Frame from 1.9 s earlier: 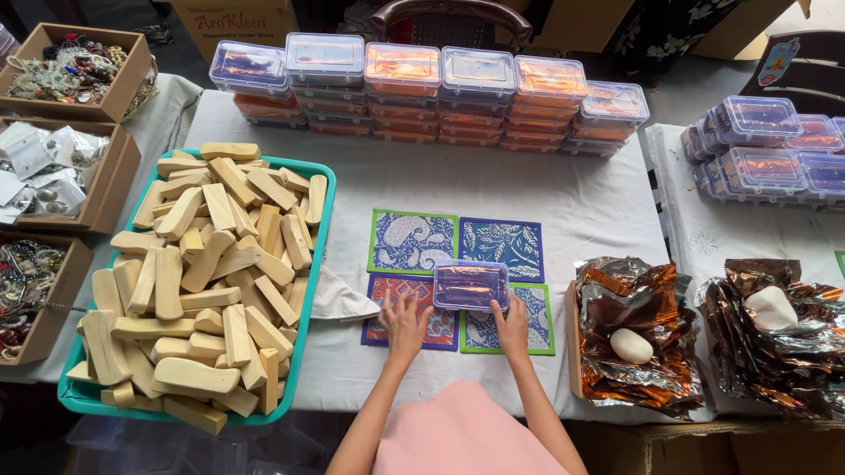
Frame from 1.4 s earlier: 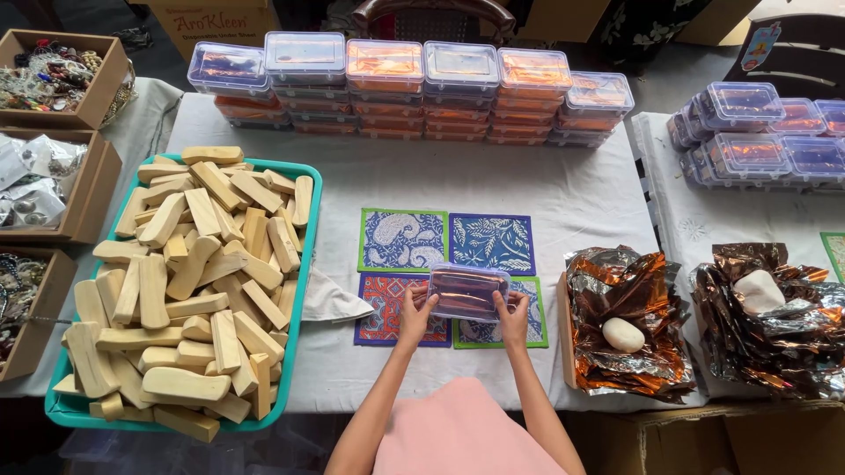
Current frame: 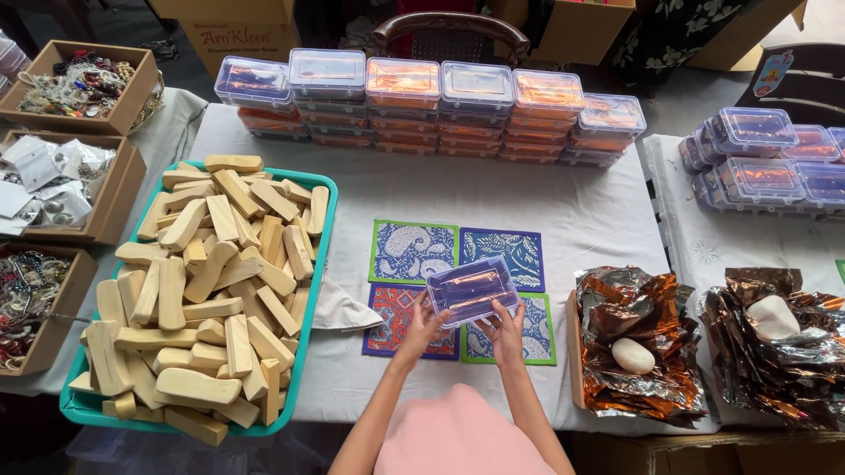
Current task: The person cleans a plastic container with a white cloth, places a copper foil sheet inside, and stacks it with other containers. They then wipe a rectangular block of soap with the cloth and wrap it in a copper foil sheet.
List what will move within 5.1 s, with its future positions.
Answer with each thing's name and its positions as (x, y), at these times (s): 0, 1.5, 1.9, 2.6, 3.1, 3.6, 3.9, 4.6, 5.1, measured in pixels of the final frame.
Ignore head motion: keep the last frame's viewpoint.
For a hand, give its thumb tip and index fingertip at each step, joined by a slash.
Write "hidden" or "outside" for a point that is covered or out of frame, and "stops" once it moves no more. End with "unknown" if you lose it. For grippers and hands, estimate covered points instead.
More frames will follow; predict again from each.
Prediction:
white cloth: (341, 309) (341, 309) (341, 309) (341, 309) (341, 309) (341, 309) (358, 293) (464, 320) (454, 318)
clear plastic container with copper foil: (471, 292) (639, 142) (632, 111) (615, 102) stops
left hand: (444, 309)/(428, 288) (479, 324)/(476, 304) (476, 321)/(476, 302) (478, 318)/(478, 299) (478, 317)/(478, 299) (469, 317)/(467, 299) (395, 318)/(381, 301) (454, 333)/(440, 315) (418, 320)/(399, 302)
right hand: (495, 303)/(508, 292) (644, 157)/(641, 163) (634, 118)/(630, 127) (620, 110)/(616, 117) (586, 148)/(580, 147) (485, 281)/(475, 283) (470, 336)/(465, 334) (474, 318)/(476, 307) (486, 321)/(501, 300)

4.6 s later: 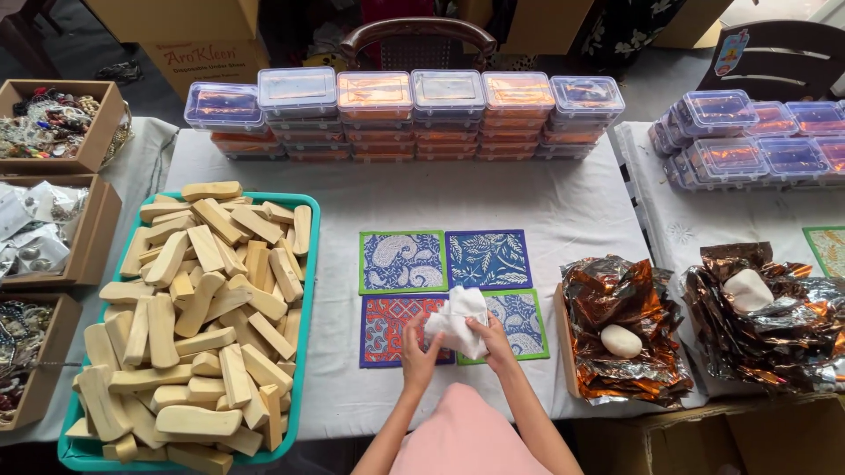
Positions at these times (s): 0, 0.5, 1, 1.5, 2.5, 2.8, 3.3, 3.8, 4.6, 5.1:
white cloth: (457, 321) (453, 323) (449, 316) (445, 310) (472, 305) (474, 308) (470, 309) (470, 308) (471, 313) (449, 318)
left hand: (447, 337)/(431, 321) (410, 329)/(388, 314) (298, 316)/(288, 305) (288, 287)/(265, 268) (278, 254)/(273, 247) (184, 297)/(175, 299) (268, 425)/(234, 432) (266, 373)/(249, 373) (263, 292)/(268, 284) (440, 300)/(426, 272)
right hand: (466, 319)/(466, 307) (477, 320)/(490, 298) (432, 352)/(433, 320) (433, 348)/(432, 320) (500, 307)/(490, 302) (500, 309)/(491, 304) (497, 309)/(489, 304) (498, 307)/(487, 302) (501, 308)/(485, 304) (475, 301)/(450, 297)

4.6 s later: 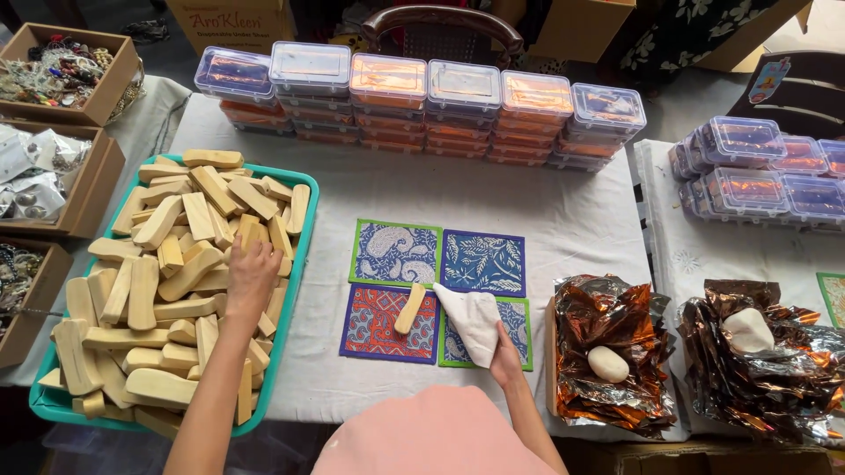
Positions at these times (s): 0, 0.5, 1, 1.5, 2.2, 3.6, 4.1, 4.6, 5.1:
white cloth: (470, 321) (445, 322) (466, 317) (452, 303) (443, 327) (460, 306) (447, 316) (472, 299) (442, 321)
pale yellow rectangular soap block: hidden (433, 292) (442, 317) (446, 331) (435, 295) (441, 308) (453, 290) (463, 325) (433, 294)
left hand: (267, 267)/(274, 260) (442, 303)/(432, 273) (449, 333)/(426, 318) (443, 351)/(441, 332) (449, 337)/(419, 287) (430, 311)/(429, 292) (451, 336)/(426, 296) (450, 339)/(448, 314) (448, 335)/(415, 286)
right hand: (502, 321)/(486, 313) (477, 309)/(452, 301) (479, 309)/(459, 297) (469, 302)/(448, 297) (451, 314)/(444, 309) (466, 304)/(461, 302) (459, 308)/(450, 303) (483, 300)/(478, 295) (451, 312)/(442, 311)

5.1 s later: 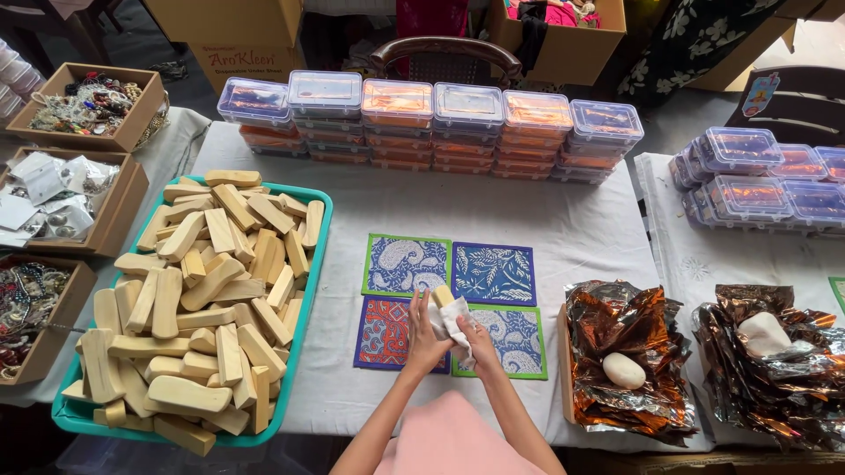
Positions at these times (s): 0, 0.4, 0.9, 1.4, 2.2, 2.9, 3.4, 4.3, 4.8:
white cloth: (453, 326) (482, 309) (459, 326) (469, 311) (463, 300) (459, 302) (440, 324) (452, 312) (468, 321)
pale yellow rectangular soap block: (423, 316) (423, 316) (423, 316) (423, 316) (419, 316) (471, 335) (450, 305) (463, 315) (449, 314)
pale yellow rectangular soap block: (444, 298) (475, 336) (440, 311) (473, 339) hidden hidden hidden hidden (454, 298)
left hand: (460, 338)/(426, 289) (465, 341)/(462, 315) (462, 339)/(422, 290) (472, 351)/(453, 314) (421, 336)/(427, 324) (476, 356)/(464, 316) (452, 335)/(426, 291) (466, 339)/(441, 301) (443, 316)/(440, 300)
right hand: (461, 316)/(452, 317) (498, 307)/(489, 305) (464, 317)/(454, 317) (484, 312)/(473, 313) (469, 318)/(467, 302) (489, 304)/(474, 298) (449, 316)/(442, 312) (477, 304)/(455, 300) (473, 307)/(466, 306)

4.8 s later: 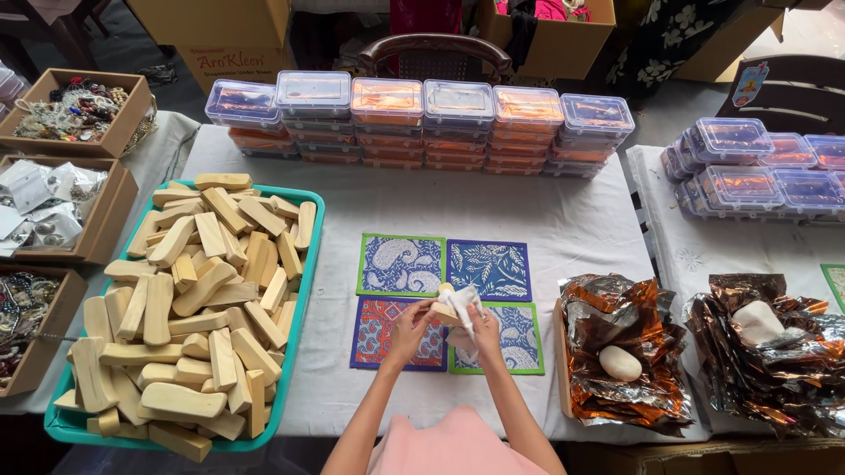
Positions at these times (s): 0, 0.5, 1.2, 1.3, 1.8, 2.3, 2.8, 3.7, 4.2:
white cloth: (465, 318) (446, 313) (464, 299) (469, 284) (457, 294) (466, 305) (468, 295) (476, 304) (465, 314)
pale yellow rectangular soap block: (445, 311) (458, 315) (428, 295) stops
pale yellow rectangular soap block: (446, 289) (446, 289) (446, 289) (446, 289) (447, 300) (448, 310) (474, 322) (466, 326) (455, 296)
left hand: (440, 313)/(436, 298) (464, 340)/(426, 298) (432, 330)/(438, 316) (432, 331)/(436, 316) (420, 330)/(419, 311) (448, 320)/(442, 295) (472, 348)/(467, 324) (456, 332)/(457, 320) (464, 336)/(458, 306)
right hand: (469, 304)/(462, 303) (473, 304)/(456, 299) (471, 298)/(473, 292) (469, 296)/(475, 283) (460, 317)/(460, 291) (471, 300)/(467, 304) (489, 300)/(473, 298) (489, 302)/(479, 298) (468, 312)/(461, 307)

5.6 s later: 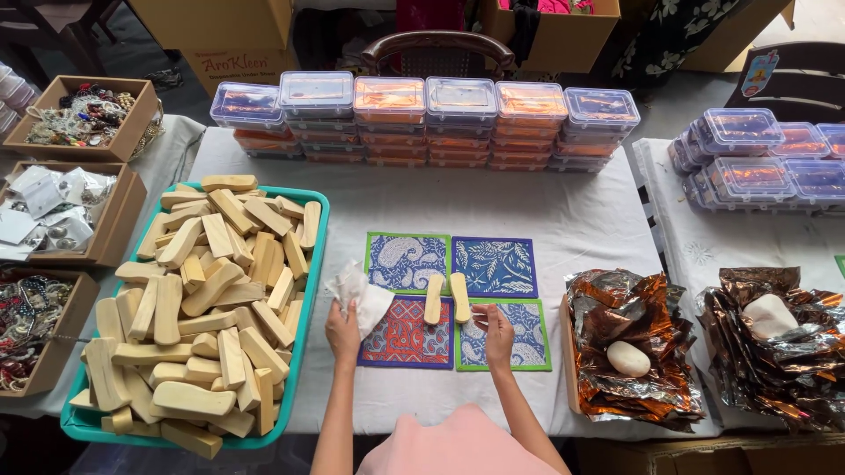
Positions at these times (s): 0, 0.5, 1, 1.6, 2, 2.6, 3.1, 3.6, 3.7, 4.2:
white cloth: (358, 297) (345, 311) stops
pale yellow rectangular soap block: (433, 298) (432, 298) (432, 299) (431, 301) (433, 304) (440, 299) (424, 288) (462, 314) (461, 316) (456, 309)
pale yellow rectangular soap block: (459, 297) (459, 295) (461, 294) (465, 285) (462, 298) (450, 299) (487, 312) (467, 328) (466, 331) (461, 317)
left hand: (355, 304)/(342, 299) (437, 332)/(430, 301) (439, 330)/(440, 310) (437, 320)/(417, 291) (437, 329)/(426, 304) (438, 312)/(438, 303) (414, 304)/(419, 295) (457, 327)/(457, 310) (462, 330)/(456, 311) (444, 326)/(451, 300)
right hand: (494, 305)/(476, 306) (451, 333)/(454, 309) (462, 323)/(461, 313) (468, 309)/(474, 291) (464, 322)/(471, 308) (450, 320)/(455, 302) (506, 295)/(500, 290) (481, 304)/(479, 300) stops

